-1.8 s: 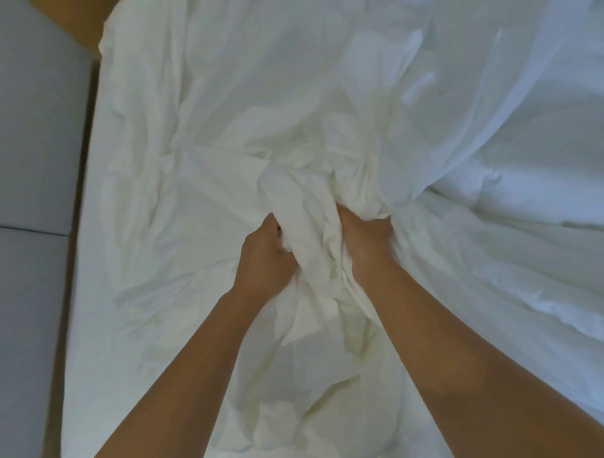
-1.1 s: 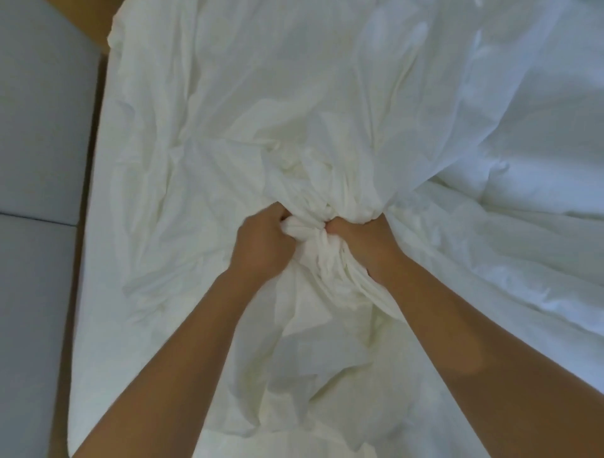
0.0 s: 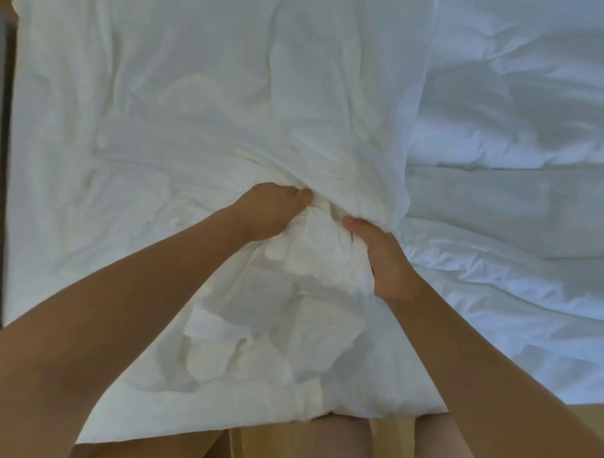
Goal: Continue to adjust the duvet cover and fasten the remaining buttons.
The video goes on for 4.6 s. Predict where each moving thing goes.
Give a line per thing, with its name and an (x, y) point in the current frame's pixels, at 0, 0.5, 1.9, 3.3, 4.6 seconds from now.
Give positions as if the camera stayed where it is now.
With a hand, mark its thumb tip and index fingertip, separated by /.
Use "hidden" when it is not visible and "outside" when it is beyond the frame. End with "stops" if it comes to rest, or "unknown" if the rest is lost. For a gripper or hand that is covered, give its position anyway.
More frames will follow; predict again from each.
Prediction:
white duvet cover with yellow lettering: (255, 161) (294, 172) (384, 144) (543, 90) (517, 164)
white quilted duvet: (514, 151) (514, 151) (514, 151) (514, 151) outside
left hand: (288, 208)/(306, 188) (256, 215)/(260, 194) (420, 251)/(397, 178) outside (577, 282)/outside
right hand: (341, 221)/(335, 212) (474, 269)/(469, 256) (593, 235)/(573, 230) outside/(600, 194) outside

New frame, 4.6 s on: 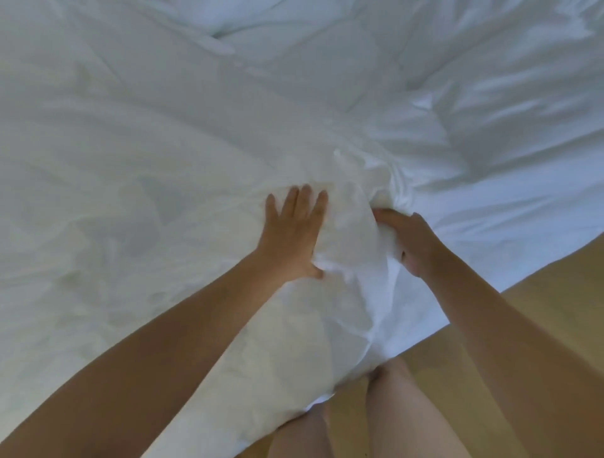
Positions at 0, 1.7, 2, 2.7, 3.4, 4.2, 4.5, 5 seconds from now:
white duvet cover with yellow lettering: (208, 208) (146, 164) (138, 185) (104, 185) (99, 206) (77, 181) (116, 202) (141, 148)
white quilted duvet: (472, 104) (410, 26) (374, 10) (355, 42) (331, 55) (321, 56) (360, 70) (360, 70)
left hand: (318, 264)/(316, 190) (183, 209)/(169, 204) (113, 227)/(101, 193) (217, 165)/(225, 152) (264, 216)/(248, 162) (203, 158)/(191, 159) (296, 229)/(308, 140) (306, 159)/(308, 165)
right hand: (367, 213)/(362, 211) (341, 163)/(336, 156) (344, 162)/(335, 162) (313, 148)/(301, 146) (290, 174)/(278, 182) (313, 224)/(305, 213) (310, 194)/(296, 201) (309, 212)/(298, 197)

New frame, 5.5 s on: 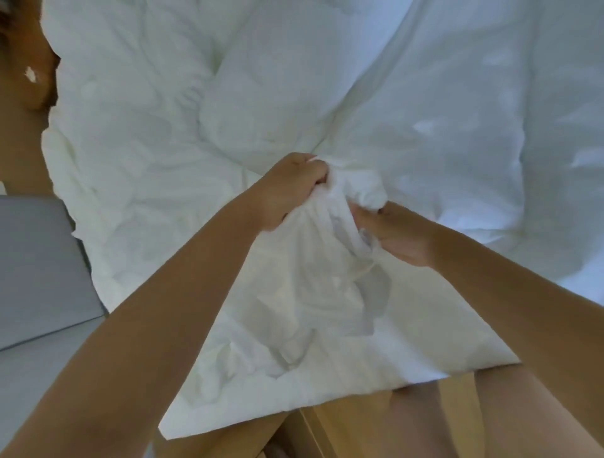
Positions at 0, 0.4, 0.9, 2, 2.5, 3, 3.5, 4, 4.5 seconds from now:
white duvet cover with yellow lettering: (189, 198) (188, 183) (216, 218) (103, 122) (175, 86) (249, 86) (225, 91) (283, 150) (269, 178)
left hand: (319, 178)/(323, 188) (340, 240)/(329, 227) (371, 228)/(350, 219) (258, 120)/(248, 104) (292, 42)/(290, 56) outside (303, 3)/(285, 8) (471, 200)/(451, 185) (423, 162)/(391, 182)
right hand: (332, 206)/(325, 212) (360, 202)/(336, 206) (385, 219)/(368, 210) (158, 18)/(182, 64) outside outside (405, 104)/(381, 125) (501, 112)/(459, 119) (390, 252)/(387, 236)

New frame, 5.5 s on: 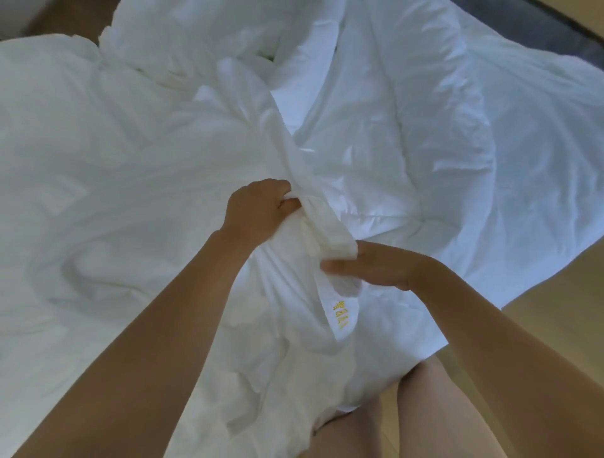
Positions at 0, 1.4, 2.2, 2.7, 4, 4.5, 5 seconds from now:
white duvet cover with yellow lettering: (189, 227) (198, 229) (189, 226) (203, 233) (243, 214) (152, 234) (164, 232)
white quilted duvet: (354, 104) (354, 104) (354, 104) (354, 104) (357, 118) (329, 95) (344, 87)
left hand: (299, 193)/(278, 207) (292, 187)/(290, 203) (264, 166)/(259, 182) (374, 226)/(353, 250) (383, 245)/(382, 240) (272, 234)/(254, 236) (282, 237)/(301, 221)
right hand: (318, 267)/(312, 263) (333, 232)/(322, 235) (327, 276)/(316, 260) (342, 254)/(334, 262) (399, 215)/(412, 215) (266, 235)/(254, 217) (293, 221)/(285, 207)

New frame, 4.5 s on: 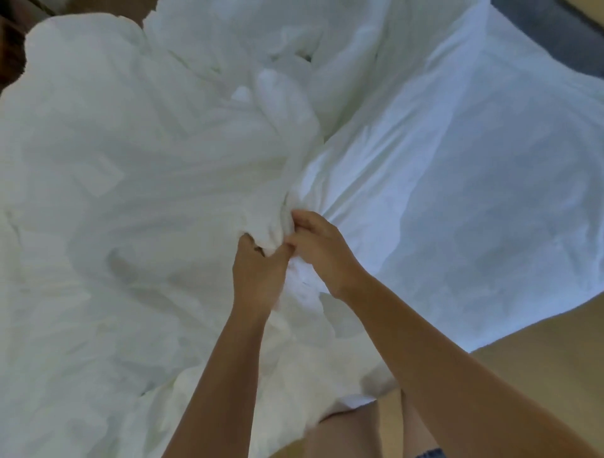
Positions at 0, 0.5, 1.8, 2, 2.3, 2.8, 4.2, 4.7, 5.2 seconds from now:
white duvet cover with yellow lettering: (184, 227) (195, 225) (207, 223) (210, 223) (210, 225) (214, 224) (222, 214) (226, 221) (234, 209)
white quilted duvet: (363, 104) (375, 94) (379, 92) (380, 95) (379, 100) (383, 117) (401, 119) (408, 126) (400, 116)
left hand: (294, 238)/(277, 238) (303, 242)/(323, 229) (332, 223)/(306, 222) (328, 212)/(315, 209) (337, 238)/(310, 211) (349, 253)/(305, 208) (330, 244)/(325, 231) (333, 245)/(334, 237) (305, 247)/(303, 243)
right hand: (289, 239)/(279, 221) (315, 228)/(309, 214) (324, 204)/(304, 208) (320, 197)/(304, 209) (328, 240)/(326, 225) (343, 245)/(332, 234) (355, 227)/(323, 225) (370, 237)/(362, 237) (353, 233)/(360, 236)

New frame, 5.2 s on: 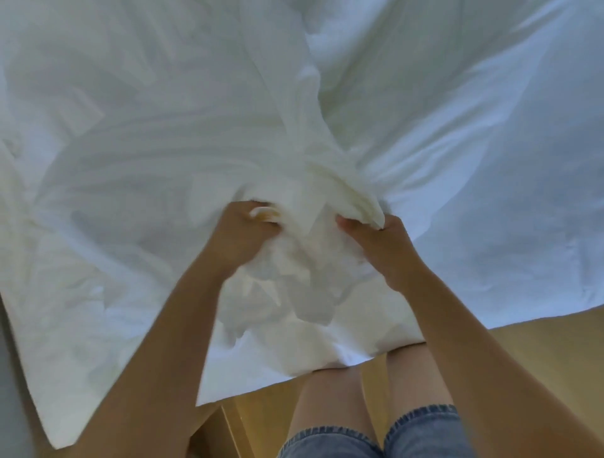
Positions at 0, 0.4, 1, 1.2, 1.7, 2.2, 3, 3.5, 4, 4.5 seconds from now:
white duvet cover with yellow lettering: (203, 179) (195, 179) (214, 186) (214, 188) (212, 187) (213, 198) (282, 179) (363, 157) (341, 172) (332, 177)
white quilted duvet: (406, 85) (409, 69) (424, 60) (430, 55) outside stops
left hand: (282, 228)/(281, 222) (263, 226)/(266, 226) (269, 241)/(248, 263) (261, 264)/(252, 275) (283, 262)/(260, 277) (334, 255)/(335, 280) (400, 216)/(402, 215) (520, 162)/(489, 174) (426, 204)/(431, 232) (374, 190)/(368, 229)
right hand: (336, 218)/(342, 222) (345, 207)/(330, 188) (370, 175)/(377, 176) (384, 183)/(393, 201) (343, 208)/(370, 203) (337, 241)/(333, 244) (431, 189)/(439, 208) (563, 138)/(567, 135) (486, 149)/(498, 144) (463, 173)/(467, 158)

